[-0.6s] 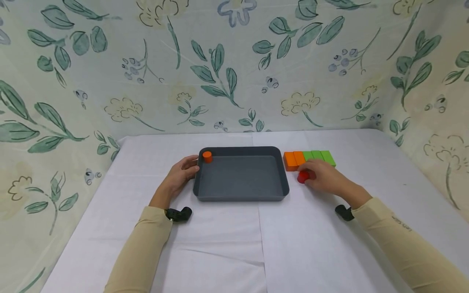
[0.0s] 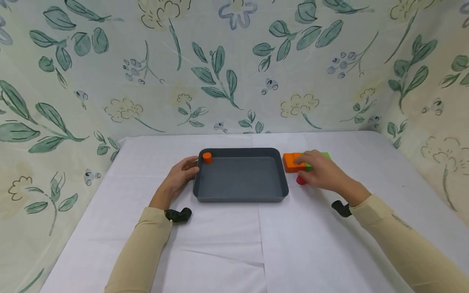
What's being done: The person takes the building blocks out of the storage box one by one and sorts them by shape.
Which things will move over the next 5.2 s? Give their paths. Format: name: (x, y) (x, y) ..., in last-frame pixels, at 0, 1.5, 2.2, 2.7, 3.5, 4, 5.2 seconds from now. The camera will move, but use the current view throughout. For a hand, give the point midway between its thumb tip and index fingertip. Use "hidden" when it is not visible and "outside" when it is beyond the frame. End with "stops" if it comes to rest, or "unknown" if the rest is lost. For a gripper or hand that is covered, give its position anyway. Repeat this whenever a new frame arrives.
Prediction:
orange cylinder block: (207, 158) (207, 158) (205, 163) (205, 163) (228, 159) (269, 161) (293, 175)
right hand: (302, 169) (216, 161) (206, 165) (206, 165) (229, 161) (270, 163) (295, 177)

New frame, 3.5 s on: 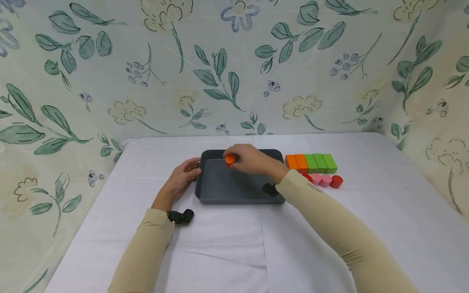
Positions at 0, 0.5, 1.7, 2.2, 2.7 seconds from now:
orange cylinder block: (230, 160) (271, 163) (295, 177) stops
right hand: (231, 162) (272, 165) (297, 179) (298, 181) (310, 182)

